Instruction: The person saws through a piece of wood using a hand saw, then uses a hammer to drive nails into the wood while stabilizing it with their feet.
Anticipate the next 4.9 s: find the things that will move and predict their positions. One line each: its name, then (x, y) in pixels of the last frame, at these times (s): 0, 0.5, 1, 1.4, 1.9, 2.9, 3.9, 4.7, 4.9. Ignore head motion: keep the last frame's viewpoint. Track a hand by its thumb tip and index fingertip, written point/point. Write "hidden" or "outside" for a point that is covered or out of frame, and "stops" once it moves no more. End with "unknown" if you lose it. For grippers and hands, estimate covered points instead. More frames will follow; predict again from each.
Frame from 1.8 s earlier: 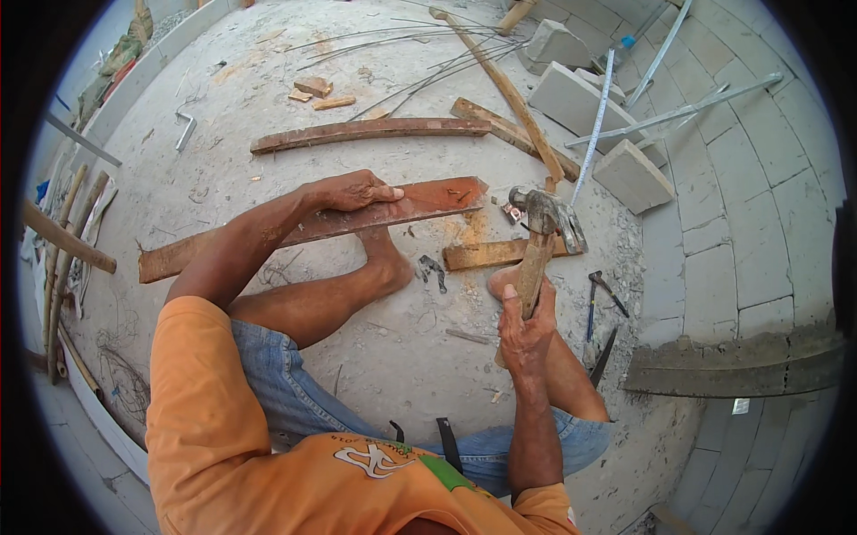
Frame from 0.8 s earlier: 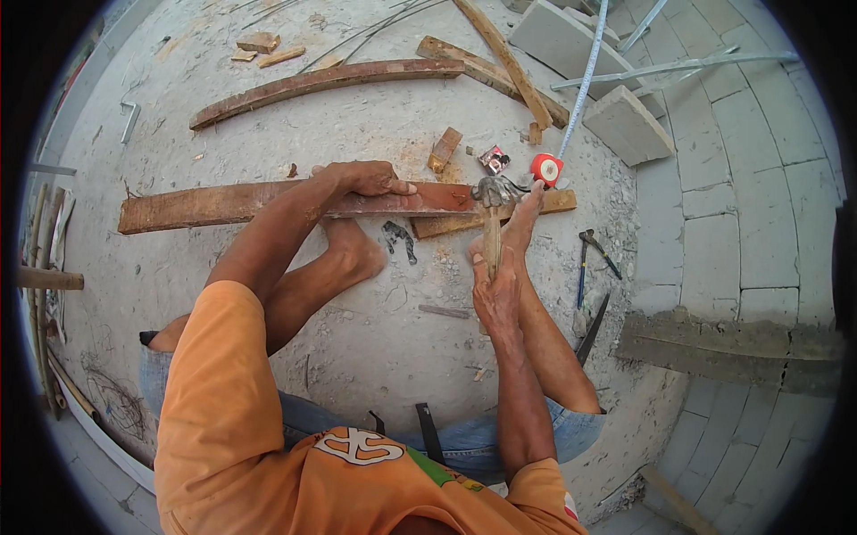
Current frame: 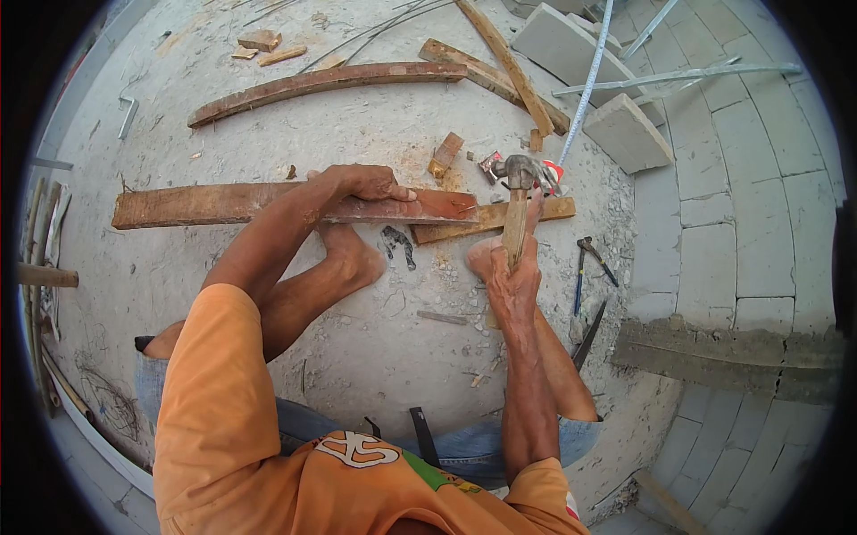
claw hammer with wooden handle: (516, 214) (530, 224) (508, 223) (485, 231) (493, 236) (561, 269) (549, 292) (688, 378) (657, 419)
long reddish-brown wooden plank: (295, 202) (296, 200) (291, 202) (281, 200) (295, 196) (326, 182) (335, 156) (339, 154) (355, 150)
left hand: (417, 195)/(391, 205) (415, 199)/(388, 207) (419, 195)/(390, 203) (415, 193)/(385, 203) (427, 195)/(395, 202) (416, 195)/(400, 165) (422, 192)/(411, 155) (386, 163)/(404, 128) (401, 162)/(441, 132)
right hand: (497, 247)/(544, 208) (507, 249)/(519, 247) (497, 254)/(513, 239) (479, 220)/(530, 187) (509, 231)/(535, 211) (541, 286)/(538, 294) (533, 301)/(537, 306) (666, 391)/(660, 378) (643, 421)/(641, 418)

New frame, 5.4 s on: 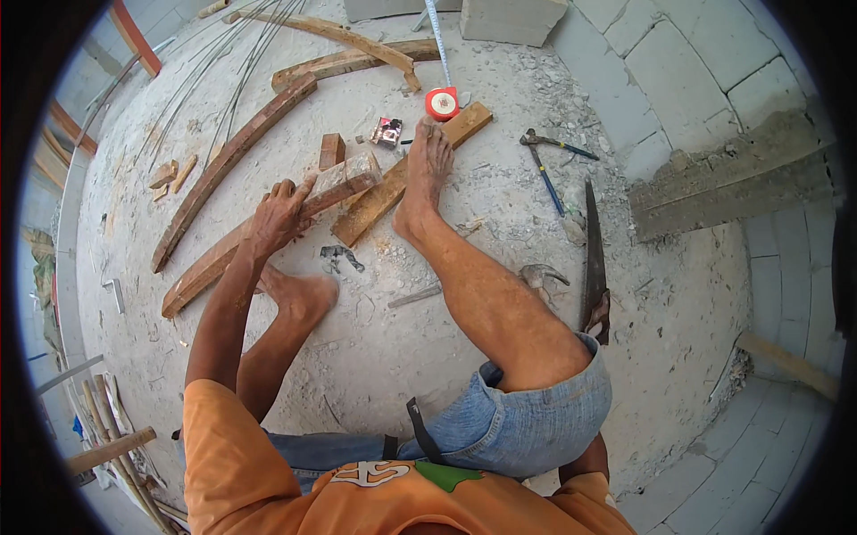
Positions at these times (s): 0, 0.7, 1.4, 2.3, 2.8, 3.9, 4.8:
claw hammer with wooden handle: (542, 289) (477, 303) stops
long reddish-brown wooden plank: (261, 227) (287, 234) (288, 228) (297, 243) (324, 231) stops
thin steel nail: hidden hidden (484, 165) (570, 328) (572, 383) (539, 344) (539, 344)
left hand: (304, 222)/(312, 175) (328, 240)/(329, 192) (322, 245)/(322, 198) (304, 233)/(307, 193) (295, 233)/(300, 189) (259, 247)/(252, 216) (335, 289)/(335, 255)
right hand: (416, 145)/(433, 119) (539, 281)/(548, 270) (499, 172)/(492, 164) (565, 342)/(571, 336) (567, 394)/(572, 388) (540, 352)/(544, 342) (529, 361)/(530, 360)

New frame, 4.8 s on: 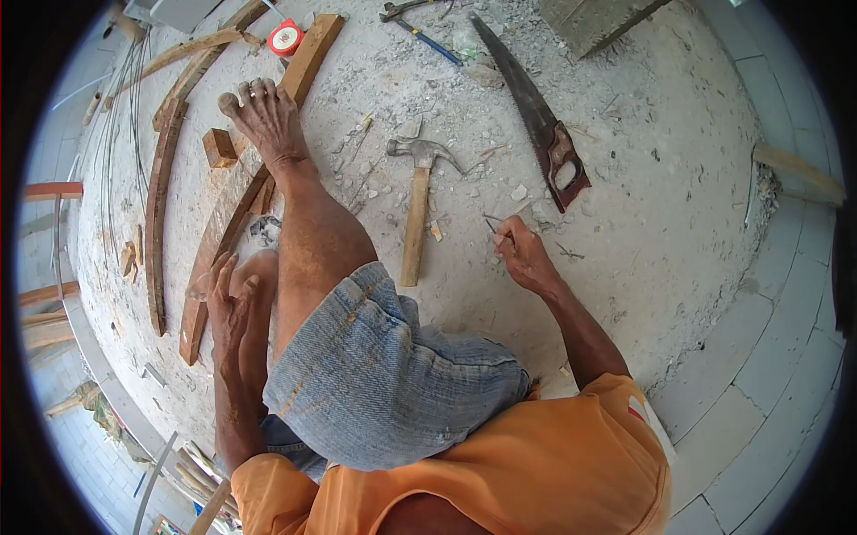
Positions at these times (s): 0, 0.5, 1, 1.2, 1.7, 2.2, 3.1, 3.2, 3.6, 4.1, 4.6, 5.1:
claw hammer with wooden handle: (418, 205) (418, 205) (418, 205) (418, 205) (418, 205) (428, 158) outside outside (257, 153) (261, 169) (269, 173) (286, 111)
long reddish-brown wooden plank: (222, 227) (222, 227) (222, 227) (222, 227) (222, 227) (222, 227) (222, 227) (222, 227) (222, 227) (222, 227) (222, 227) (198, 275)
long steel nail: (493, 229) (510, 240) (454, 275) (442, 276) (321, 226) (233, 188) (244, 182) (243, 190) (246, 182) (245, 185) (247, 185) (231, 176)
left hand: (260, 264)/(246, 236) (267, 112)/(265, 89) (433, 270)/(446, 245) (422, 268)/(433, 247) (302, 252)/(302, 251) (228, 201)/(226, 199) (236, 196)/(232, 196) (235, 204)/(231, 205) (242, 198)/(239, 196) (240, 202)/(238, 199) (245, 203)/(240, 200) (231, 196)/(226, 195)
right hand: (500, 240)/(501, 238) (514, 232)/(514, 214) (456, 268)/(454, 265) (444, 271)/(442, 267) (417, 230)/(434, 203) (267, 95)/(263, 73) outside (227, 29)/outside (248, 198)/(237, 161) (249, 186)/(222, 156) (251, 185)/(234, 143) (261, 150)/(253, 111)

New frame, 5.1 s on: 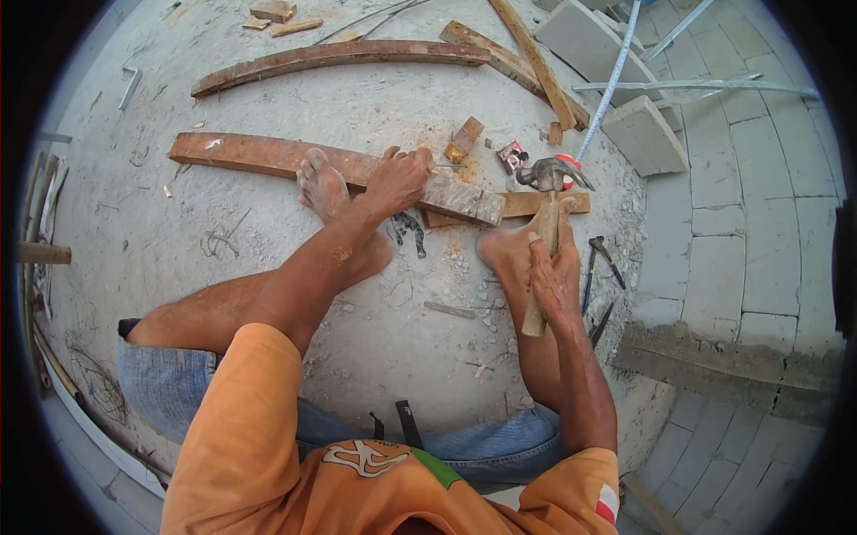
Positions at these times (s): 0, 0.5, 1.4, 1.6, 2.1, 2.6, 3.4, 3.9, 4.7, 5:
claw hammer with wooden handle: (546, 234) (610, 275) (533, 252) (523, 249) (513, 251) (530, 243) (540, 249) (546, 246) (532, 236) (521, 199)
long reddish-brown wooden plank: (341, 166) (300, 140) stops
long steel nail: (447, 166) (385, 110) (480, 204) (492, 205) (489, 209) (494, 209) (506, 204) (447, 149) (418, 153) (421, 155)
left hand: (426, 171)/(422, 162) (366, 117)/(359, 115) (468, 205)/(464, 197) (478, 204)/(474, 196) (473, 206)/(475, 203) (475, 206)/(477, 206) (490, 215)/(496, 206) (449, 144)/(443, 135) (426, 151)/(420, 147) (427, 156)/(423, 151)
right hand: (529, 240)/(551, 211) (604, 277)/(613, 260) (527, 257)/(547, 238) (517, 252)/(538, 229) (509, 248)/(528, 229) (515, 248)/(540, 231) (529, 249)/(556, 233) (536, 245)/(562, 227) (514, 243)/(536, 221) (500, 216)/(527, 177)

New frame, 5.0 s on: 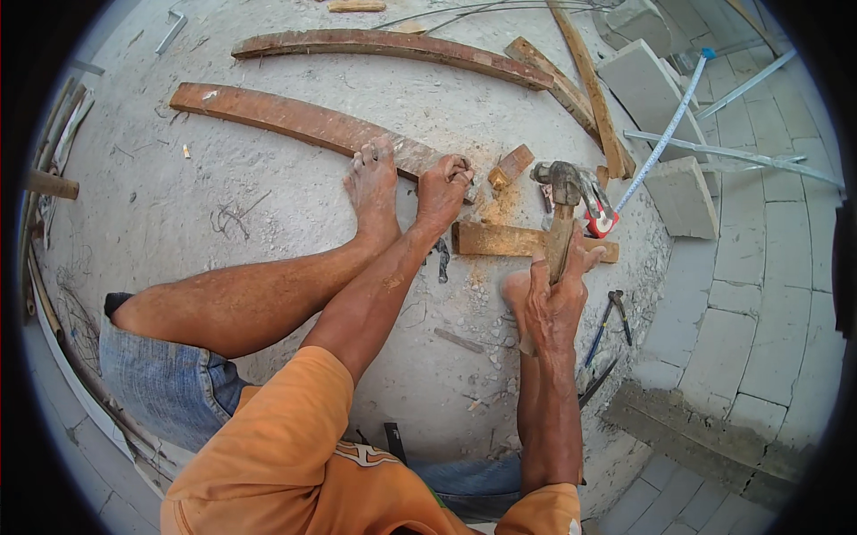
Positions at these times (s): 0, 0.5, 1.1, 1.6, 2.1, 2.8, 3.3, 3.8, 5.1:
claw hammer with wooden handle: (557, 241) (524, 201) (517, 185) (502, 185) (513, 205) (512, 185) (506, 174) (502, 157) (496, 185)
long steel nail: (463, 171) (467, 176) (471, 173) (473, 175) (476, 184) (475, 175) (472, 179) (474, 178) (481, 176)
left hand: (469, 173)/(466, 166) (475, 175)/(473, 170) (478, 177)/(475, 170) (479, 179)/(477, 173) (480, 185)/(481, 177) (478, 180)/(470, 166) (482, 182)/(477, 171) (481, 183)/(479, 176) (485, 187)/(484, 185)
right hand: (538, 261)/(574, 226) (512, 227)/(539, 170) (512, 214)/(531, 151) (504, 207)/(523, 148) (518, 232)/(522, 177) (518, 221)/(523, 161) (509, 212)/(514, 148) (499, 197)/(508, 132) (504, 215)/(504, 165)

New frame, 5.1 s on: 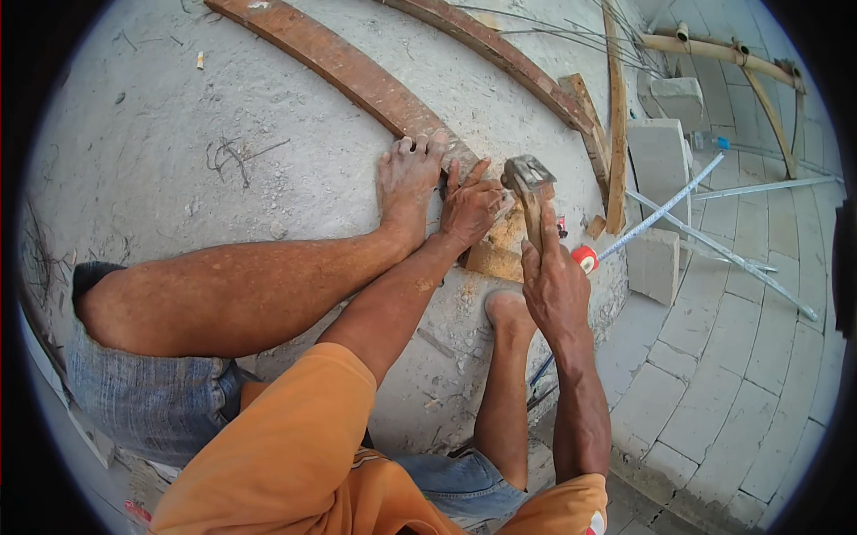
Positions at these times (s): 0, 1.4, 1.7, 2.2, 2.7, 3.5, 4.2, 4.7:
claw hammer with wooden handle: (533, 221) (536, 221) (546, 203) (533, 226) (536, 228) (587, 381) (571, 376) (481, 440)
long reddish-brown wooden plank: (372, 87) (372, 87) (372, 87) (372, 87) (372, 87) (372, 87) (372, 87) (382, 56)
left hand: (500, 204)/(499, 201) (470, 186)/(471, 140) (466, 187)/(463, 141) (471, 203)/(472, 160) (473, 193)/(476, 152) (453, 179)/(480, 143) (454, 195)/(472, 158) (475, 138)/(463, 115)
right hand: (531, 250)/(546, 206) (529, 246)/(546, 205) (537, 236)/(564, 184) (539, 261)/(554, 215) (533, 253)/(549, 218) (584, 387)/(594, 370) (561, 379)/(581, 364) (478, 440)/(488, 432)

